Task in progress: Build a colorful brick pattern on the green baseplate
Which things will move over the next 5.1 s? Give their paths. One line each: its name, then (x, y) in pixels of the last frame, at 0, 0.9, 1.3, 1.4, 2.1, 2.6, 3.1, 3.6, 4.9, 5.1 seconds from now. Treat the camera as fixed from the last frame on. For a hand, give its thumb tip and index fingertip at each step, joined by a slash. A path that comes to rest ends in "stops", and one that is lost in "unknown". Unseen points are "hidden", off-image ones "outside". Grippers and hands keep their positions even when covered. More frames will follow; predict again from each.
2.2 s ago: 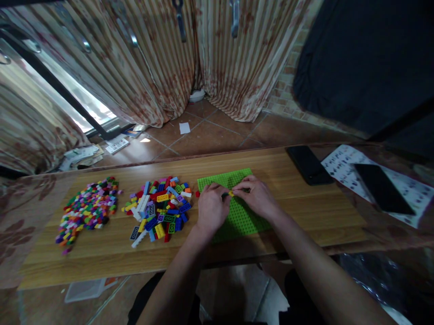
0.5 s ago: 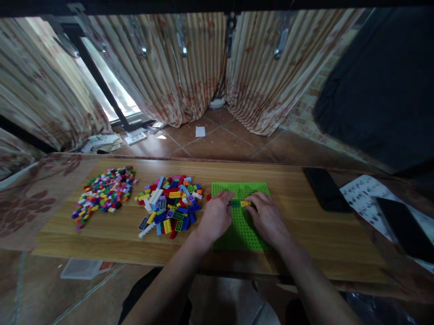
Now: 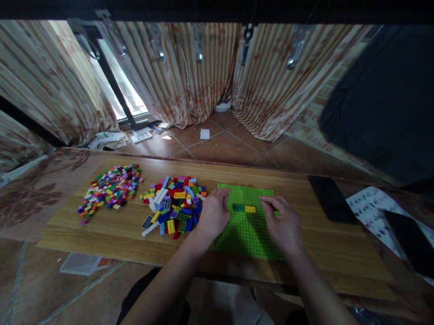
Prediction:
blue rectangular brick: hidden hidden hidden hidden (194, 209) (207, 212) (226, 207) (239, 208) (259, 215) (258, 215)
left hand: (223, 200)/(233, 193) (198, 180)/(198, 174) (183, 174)/(181, 169) (182, 174)/(181, 169) (179, 176)/(179, 171) (202, 190)/(204, 188) (227, 213)/(234, 210) (231, 212)/(235, 210) (227, 206)/(233, 203) (233, 208)/(238, 201)
right hand: (263, 203)/(258, 200) (248, 223)/(239, 210) (234, 218)/(232, 209) (227, 219)/(224, 212) (189, 232)/(190, 220) (208, 220)/(210, 210) (226, 214)/(227, 201) (238, 212)/(238, 202) (259, 219)/(255, 208) (260, 221)/(253, 211)

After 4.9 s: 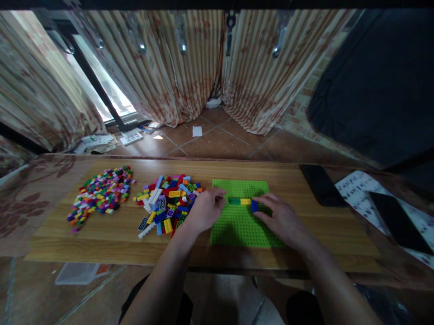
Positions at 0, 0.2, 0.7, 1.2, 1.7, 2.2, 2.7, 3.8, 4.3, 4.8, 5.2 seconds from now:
left hand: (223, 201)/(228, 198) (229, 202)/(234, 195) (238, 209)/(242, 195) (243, 206)/(244, 193) (243, 205)/(244, 194) (246, 205)/(242, 193) (245, 204)/(243, 194) (199, 171)/(205, 172) (177, 168)/(183, 168) (154, 169)/(161, 169) (140, 169)/(148, 168)
right hand: (255, 210)/(250, 201) (256, 213)/(249, 203) (254, 214)/(251, 201) (252, 209)/(252, 215) (252, 208)/(251, 211) (251, 208)/(251, 211) (250, 208)/(252, 213) (257, 193)/(252, 192) (246, 184)/(244, 182) (248, 187)/(246, 182) (246, 183)/(243, 178)

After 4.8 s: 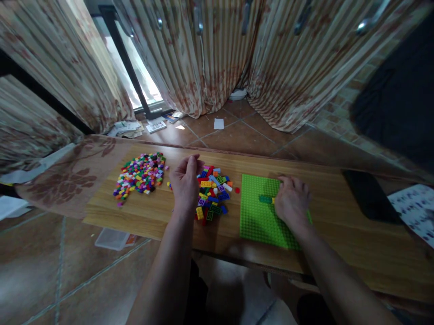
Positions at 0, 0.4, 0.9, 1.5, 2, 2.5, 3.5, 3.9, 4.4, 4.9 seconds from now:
long red brick: hidden hidden hidden hidden (235, 195) (254, 197) (268, 203) stops
left hand: (196, 156)/(201, 157) (182, 155)/(188, 155) (180, 159)/(183, 156) (184, 160)/(185, 157) (228, 177)/(229, 178) (254, 200)/(260, 201) (260, 202)/(264, 203) (259, 201)/(261, 201) (259, 200)/(260, 198) (259, 199)/(259, 196)
right hand: (281, 186)/(278, 180) (285, 182)/(279, 176) (205, 232)/(206, 213) (203, 226)/(207, 210) (230, 201)/(241, 188) (256, 203)/(256, 194) (276, 205)/(274, 204) (280, 202)/(278, 201) (277, 201)/(278, 198) (275, 201)/(276, 199)

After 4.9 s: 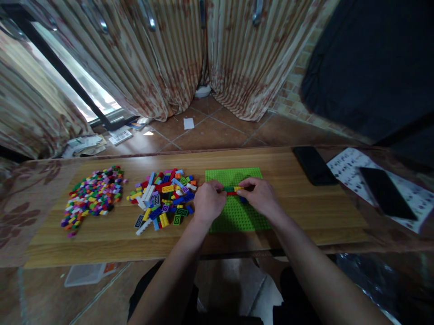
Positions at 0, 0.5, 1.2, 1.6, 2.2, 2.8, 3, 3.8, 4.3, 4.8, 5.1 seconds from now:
left hand: (223, 193)/(224, 190) (216, 190)/(224, 188) (223, 197)/(227, 188) (223, 197)/(228, 191) (211, 191)/(220, 183) (201, 178)/(208, 175) (193, 177)/(200, 172) (144, 190)/(146, 190) (149, 192)/(150, 193) (154, 191)/(152, 192) (155, 194)/(154, 191)
right hand: (238, 191)/(238, 188) (255, 180)/(252, 181) (243, 202)/(241, 187) (243, 202)/(240, 191) (254, 183)/(250, 179) (220, 196)/(216, 196) (206, 207)/(201, 209) (193, 217)/(190, 220) (196, 216)/(193, 220) (199, 215)/(195, 220) (200, 215)/(197, 220)

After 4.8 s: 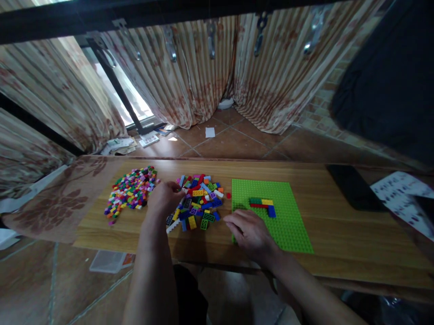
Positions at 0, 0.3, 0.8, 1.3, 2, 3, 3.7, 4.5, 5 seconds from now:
long white brick: hidden hidden hidden (248, 203) (264, 206) (258, 208) stops
long white brick: hidden hidden hidden (241, 216) hidden (243, 204) (244, 202) (244, 201) (255, 203)
left hand: (184, 192)/(181, 193) (185, 195)/(183, 192) (186, 192)/(185, 192) (251, 210)/(250, 205) (260, 200)/(253, 207) (253, 205)/(250, 210) (253, 205)/(250, 207) (252, 204)/(250, 206) (259, 188)/(259, 195)
right hand: (227, 222)/(223, 226) (228, 222)/(224, 226) (229, 221)/(225, 225) (250, 209)/(244, 197) (270, 208)/(266, 209) (264, 210)/(263, 213) (268, 204)/(270, 202) (268, 204)/(269, 203) (274, 199)/(270, 195)

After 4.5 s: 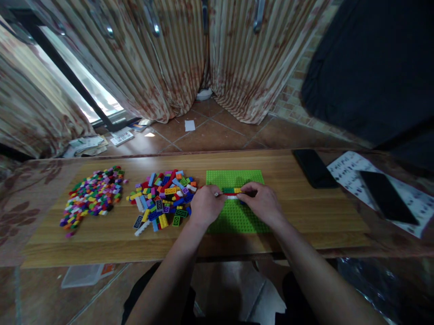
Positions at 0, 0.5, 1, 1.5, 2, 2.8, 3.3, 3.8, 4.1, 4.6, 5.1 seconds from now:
long white brick: (217, 194) (224, 195) (225, 202) (229, 198) (231, 196) (232, 194) (235, 190) (238, 189) (243, 184) (249, 181) (244, 182)
long thin red plate: hidden hidden hidden hidden hidden hidden hidden hidden (179, 177) (234, 197) (228, 193)
left hand: (224, 196)/(223, 198) (225, 179)/(228, 187) (226, 187)/(230, 191) (226, 202)/(228, 201) (227, 197)/(231, 198) (180, 178)/(184, 180) (167, 187)/(162, 186) (161, 184)/(159, 183) (180, 181)/(181, 181) (230, 199)/(234, 201) (220, 195)/(226, 197)
right hand: (239, 194)/(241, 193) (240, 189)/(237, 186) (227, 204)/(224, 204) (235, 199)/(231, 200) (238, 197)/(235, 196) (235, 198)/(232, 195) (238, 195)/(236, 194) (241, 194)/(239, 192) (245, 189)/(245, 179) (252, 187)/(246, 179) (250, 190)/(241, 189)

